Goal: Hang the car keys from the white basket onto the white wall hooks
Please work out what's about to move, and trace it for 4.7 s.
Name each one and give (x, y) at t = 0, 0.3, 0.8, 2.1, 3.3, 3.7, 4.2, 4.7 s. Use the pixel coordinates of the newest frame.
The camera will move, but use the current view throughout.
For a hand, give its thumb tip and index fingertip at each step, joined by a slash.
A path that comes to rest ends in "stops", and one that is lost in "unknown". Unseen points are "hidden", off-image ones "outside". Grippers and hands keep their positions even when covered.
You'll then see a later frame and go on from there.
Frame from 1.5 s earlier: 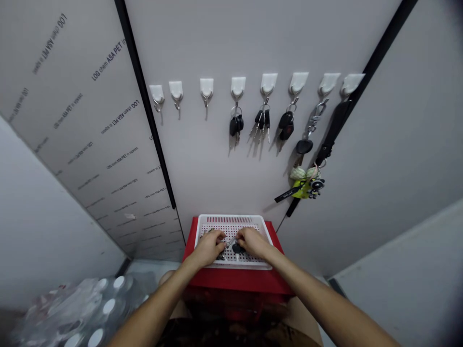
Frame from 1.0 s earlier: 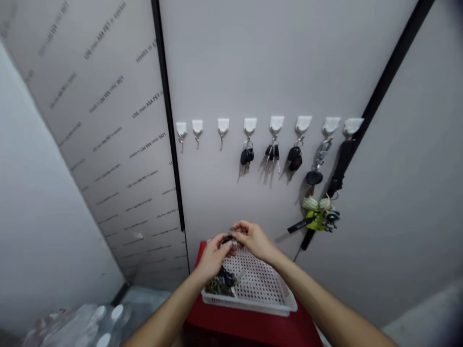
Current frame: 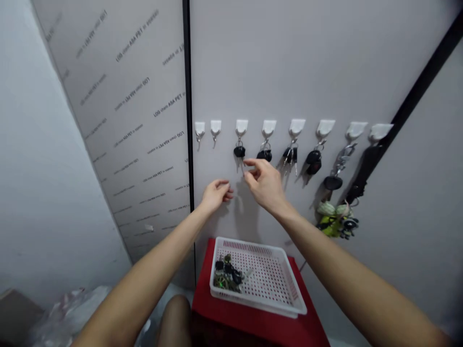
black oval fob with keys: (234, 275) (234, 275) (234, 273) (213, 156) stops
metal key bunch with olive tag: (223, 279) (223, 279) (223, 279) (223, 279) (227, 266) (228, 242) (200, 193) (189, 149)
left hand: (229, 188)/(230, 186) (226, 255)/(230, 252) (229, 265)/(234, 260) (213, 161)/(215, 165) (224, 260)/(227, 248) (227, 242)/(227, 239) (208, 173)/(208, 177) (195, 137)/(196, 139)
right hand: (247, 177)/(241, 167) (241, 257)/(235, 253) (236, 263)/(235, 269) (220, 149)/(214, 143) (229, 249)/(228, 253) (229, 229)/(230, 234) (215, 191)/(212, 176) (198, 159)/(194, 147)

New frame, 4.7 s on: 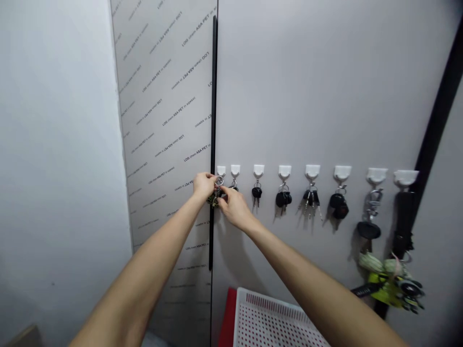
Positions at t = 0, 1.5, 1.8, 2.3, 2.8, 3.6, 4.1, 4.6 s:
small black-headed key set: (257, 193) (257, 193) (256, 191) (250, 171) (283, 298) outside stops
black oval fob with keys: (234, 188) (234, 188) (233, 194) (223, 164) (261, 244) outside outside hidden
metal key bunch with olive tag: (216, 194) (222, 200) (221, 190) (213, 198) (258, 279) (275, 346) stops
bunch of round black-headed keys: (284, 199) (284, 199) (284, 199) (284, 199) (284, 199) (282, 196) (288, 189) (291, 181)
splayed bunch of black and silver keys: (311, 200) (311, 200) (311, 200) (311, 200) (311, 200) (314, 194) (302, 230) outside
left hand: (219, 179)/(219, 181) (230, 208)/(220, 193) (235, 202)/(229, 193) (222, 171)/(221, 169) (257, 243)/(256, 243) (291, 202)/(284, 193) (287, 188)/(284, 194) (291, 178)/(288, 182)
right hand: (221, 200)/(217, 189) (266, 212)/(265, 200) (254, 196)/(255, 202) (252, 176)/(252, 181) (290, 305)/(286, 309) (332, 198)/(321, 192) (322, 223)/(308, 225) (334, 315)/(321, 310)

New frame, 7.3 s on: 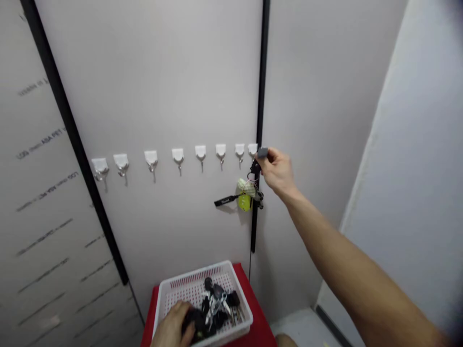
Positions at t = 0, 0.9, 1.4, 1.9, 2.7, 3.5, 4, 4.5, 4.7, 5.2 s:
black strap keychain with green charms: (247, 191) (213, 326) (213, 326) (215, 324) (205, 321) (245, 266) (252, 221) (254, 219) stops
left hand: (190, 323)/(196, 314) (182, 242)/(190, 265) (205, 206)/(217, 238) (198, 298)/(195, 313) (200, 293)/(199, 295) (246, 241)/(243, 238) (255, 197)/(253, 198) (257, 193)/(254, 197) (261, 191)/(257, 193) (257, 194)/(254, 196)
right hand: (260, 157)/(257, 162) (227, 230)/(224, 253) (245, 199)/(241, 231) (216, 297)/(220, 306) (199, 295)/(200, 296) (239, 217)/(237, 213) (262, 167)/(267, 164) (259, 163)/(261, 166) (266, 158)/(263, 160) (258, 162)/(256, 167)

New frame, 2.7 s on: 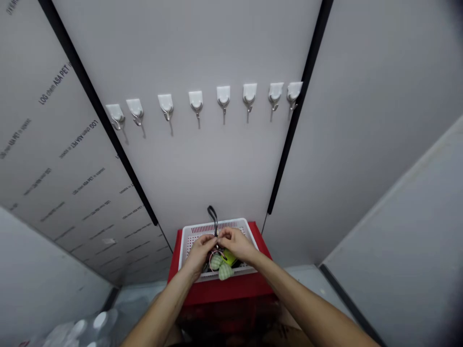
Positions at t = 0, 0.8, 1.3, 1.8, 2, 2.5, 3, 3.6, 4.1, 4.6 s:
black car fob with red button: hidden hidden hidden hidden hidden hidden hidden (225, 238) (239, 222) (243, 217)
black strap keychain with green charms: (222, 259) (269, 221) (283, 179) (282, 179) (288, 177) (283, 179) (276, 180) stops
left hand: (218, 239)/(217, 240) (271, 198)/(268, 196) (289, 151)/(286, 153) (290, 149)/(285, 154) (296, 146)/(291, 149) (290, 151)/(284, 154) (236, 208)/(238, 204) (219, 247)/(221, 235) (232, 217)/(234, 215) (237, 204)/(234, 202)
right hand: (217, 241)/(218, 242) (266, 173)/(264, 169) (309, 109)/(315, 106) (302, 108)/(303, 113) (314, 97)/(308, 103) (300, 108)/(294, 116) (257, 203)/(250, 200) (231, 235)/(229, 236) (239, 216)/(238, 214) (245, 206)/(242, 208)

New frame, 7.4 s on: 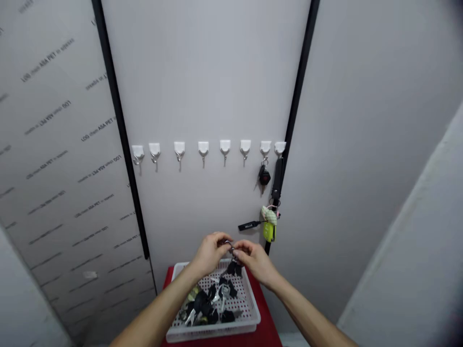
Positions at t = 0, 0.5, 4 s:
black key on silver clip chain: (234, 260) (244, 179) (243, 179)
left hand: (229, 246)/(234, 242) (242, 175)/(241, 168) unknown
right hand: (234, 251)/(233, 251) (248, 166)/(249, 168) (247, 251)/(243, 255)

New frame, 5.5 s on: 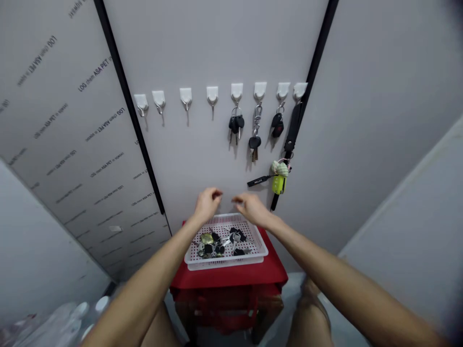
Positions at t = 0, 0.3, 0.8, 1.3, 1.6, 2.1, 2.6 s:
splayed bunch of black and silver keys: (236, 236) (233, 235) (230, 217) (218, 176) (215, 125) stops
left hand: (220, 198)/(223, 195) (223, 233)/(227, 231) (226, 214)/(230, 211) (215, 175)/(215, 172) (205, 122)/(202, 119) (202, 148)/(201, 144) (205, 233)/(209, 231)
right hand: (239, 204)/(232, 201) (243, 233)/(238, 235) (230, 210)/(229, 213) (217, 166)/(216, 168) (215, 108)/(213, 109) (220, 124)/(215, 117) (222, 238)/(219, 241)

